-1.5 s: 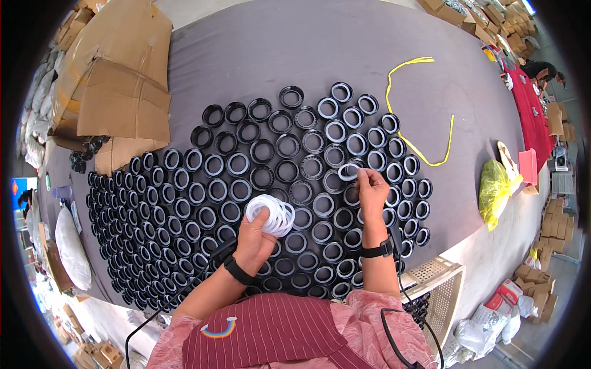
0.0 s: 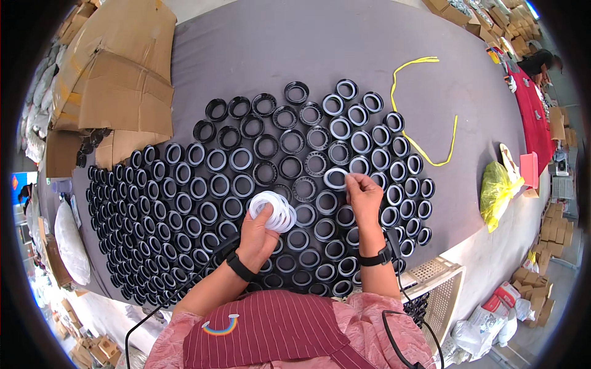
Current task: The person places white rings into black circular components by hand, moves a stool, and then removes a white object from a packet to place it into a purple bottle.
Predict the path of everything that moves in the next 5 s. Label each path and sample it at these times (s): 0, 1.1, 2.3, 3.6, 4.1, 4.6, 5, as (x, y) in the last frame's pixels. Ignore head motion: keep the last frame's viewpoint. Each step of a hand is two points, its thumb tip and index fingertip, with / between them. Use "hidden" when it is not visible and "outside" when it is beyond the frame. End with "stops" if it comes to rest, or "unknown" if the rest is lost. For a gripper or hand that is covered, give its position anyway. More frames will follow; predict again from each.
stack of white rings: (272, 211) (277, 213) (272, 216) (262, 213) (257, 218) (252, 223) (258, 222)
white ring: hidden hidden hidden (303, 212) (307, 188) stops
right hand: (348, 177)/(346, 177) (349, 157)/(349, 154) (342, 192)/(341, 190) (315, 212)/(314, 212) (317, 187)/(316, 186) (317, 188)/(318, 187) (313, 192)/(319, 190)

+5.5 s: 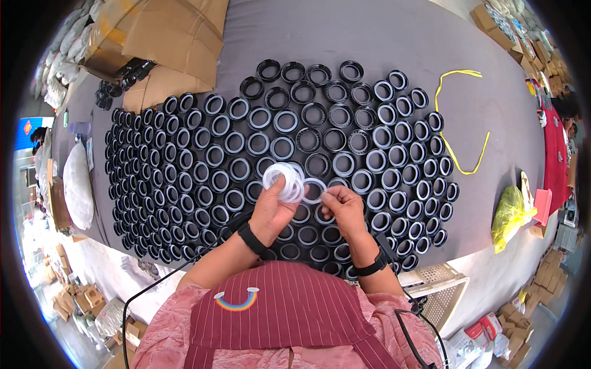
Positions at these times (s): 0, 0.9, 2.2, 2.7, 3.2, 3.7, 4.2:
stack of white rings: (284, 182) (267, 189) (272, 176) (273, 181) stops
white ring: (313, 191) (316, 166) stops
white ring: hidden hidden (328, 162) (352, 141) (358, 142) stops
left hand: (279, 175)/(286, 170) (264, 182)/(266, 177) (268, 171)/(273, 165) (269, 175)/(273, 170) (273, 178)/(274, 171) unknown
right hand: (323, 195)/(323, 194) (327, 168)/(327, 165) (339, 165)/(338, 163) (361, 147)/(361, 145) (368, 149)/(369, 147) (349, 148)/(352, 146) (335, 153)/(336, 149)

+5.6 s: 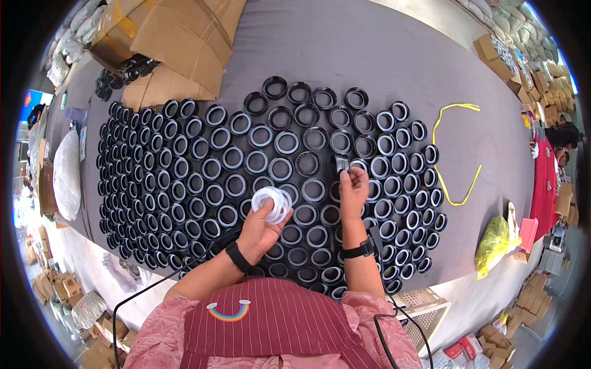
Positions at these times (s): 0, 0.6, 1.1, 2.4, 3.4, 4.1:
white ring: hidden hidden hidden (288, 201) (306, 164) (306, 164)
right hand: (340, 175)/(348, 169) (345, 165)/(349, 158) (339, 178)/(336, 171) (300, 198)/(300, 195) (318, 163)/(321, 159) (300, 205)/(298, 201)

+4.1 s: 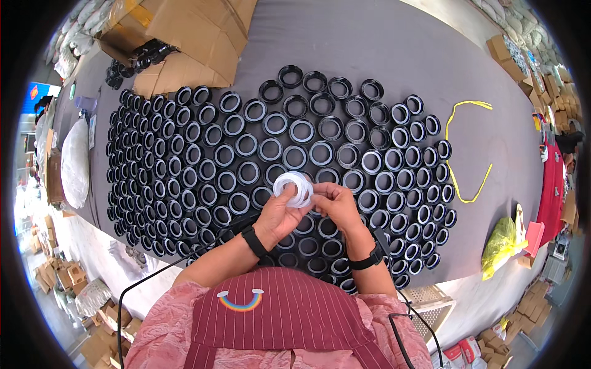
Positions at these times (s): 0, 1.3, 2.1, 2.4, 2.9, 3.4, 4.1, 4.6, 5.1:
stack of white rings: (293, 189) (295, 187) (284, 186) (281, 186) (286, 176) (282, 176) (289, 183) (302, 183) (295, 184)
white ring: (302, 191) (348, 156) stops
white ring: hidden (326, 179) (329, 129) stops
white ring: hidden hidden hidden hidden (296, 179) (356, 143) (355, 132) stops
white ring: hidden hidden hidden hidden hidden hidden hidden (311, 181) (377, 143)
left hand: (290, 183)/(302, 177) (293, 181)/(301, 174) (283, 179)/(292, 176) (279, 179)/(289, 175) (285, 173)/(294, 166) (281, 171)/(289, 165) (289, 179)/(296, 173) (304, 180)/(310, 174) (299, 180)/(304, 175)
right hand: (314, 194)/(311, 190) (331, 173)/(331, 174) (342, 131)/(341, 133) (343, 130)/(346, 129) (308, 179)/(308, 179) (366, 145)/(365, 145) (363, 135)/(365, 133) (319, 178)/(318, 175) (385, 150)/(384, 148)

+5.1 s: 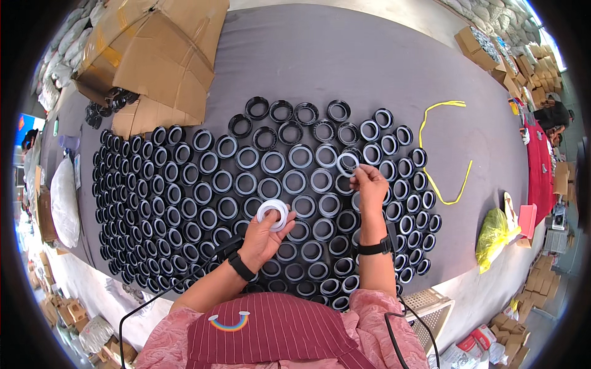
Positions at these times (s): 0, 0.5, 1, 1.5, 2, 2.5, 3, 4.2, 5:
stack of white rings: (272, 215) (272, 216) (284, 212) (284, 214) (274, 203) (268, 210) stops
white ring: hidden hidden hidden (292, 210) (315, 184) (349, 134) (347, 134) hidden hidden
left hand: (276, 211)/(280, 205) (274, 212)/(278, 206) (284, 209)/(289, 202) (288, 211)/(292, 203) (278, 202)/(280, 197) (268, 209)/(272, 205) (268, 208)/(272, 204) (270, 208)/(274, 204) (272, 205)/(276, 200)
right hand: (358, 169)/(357, 166) (364, 159)/(362, 159) (341, 171)/(342, 171) (301, 209)/(298, 206) (327, 186)/(325, 187) (358, 137)/(357, 136) (357, 137)/(357, 134) (350, 112)/(347, 114) (343, 115)/(348, 113)

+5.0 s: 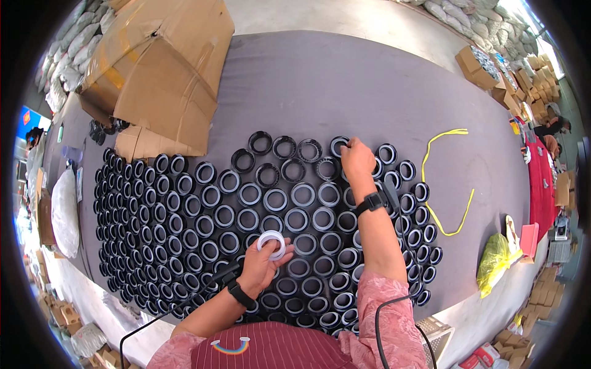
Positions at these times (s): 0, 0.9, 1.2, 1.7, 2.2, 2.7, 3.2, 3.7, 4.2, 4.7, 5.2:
stack of white rings: (272, 245) (281, 238) (279, 240) (275, 244) (275, 241) (272, 240) (263, 246) (263, 239) (260, 240) stops
white ring: hidden (292, 226) (301, 218) (328, 166) (329, 167) hidden hidden hidden hidden hidden hidden
white ring: hidden hidden hidden hidden hidden (290, 217) (312, 147) (307, 150) stops
white ring: hidden hidden hidden hidden hidden hidden hidden hidden (273, 224) (294, 169) (291, 170)
left hand: (275, 241)/(279, 236) (280, 233)/(285, 229) (280, 235)/(283, 233) (275, 239)/(278, 237) (275, 237)/(278, 235) (275, 232)/(278, 230) (265, 240)/(268, 238) (260, 232)/(268, 231) (260, 229)/(268, 227) unknown
right hand: (347, 150)/(352, 147) (301, 226)/(302, 227) (313, 212)/(312, 212) (339, 165)/(337, 166) (339, 166)/(343, 165) (301, 208)/(300, 210) (323, 146)/(321, 145) (313, 156)/(319, 154) (286, 215)/(284, 215) (305, 166)/(308, 164) (281, 202)/(282, 198)

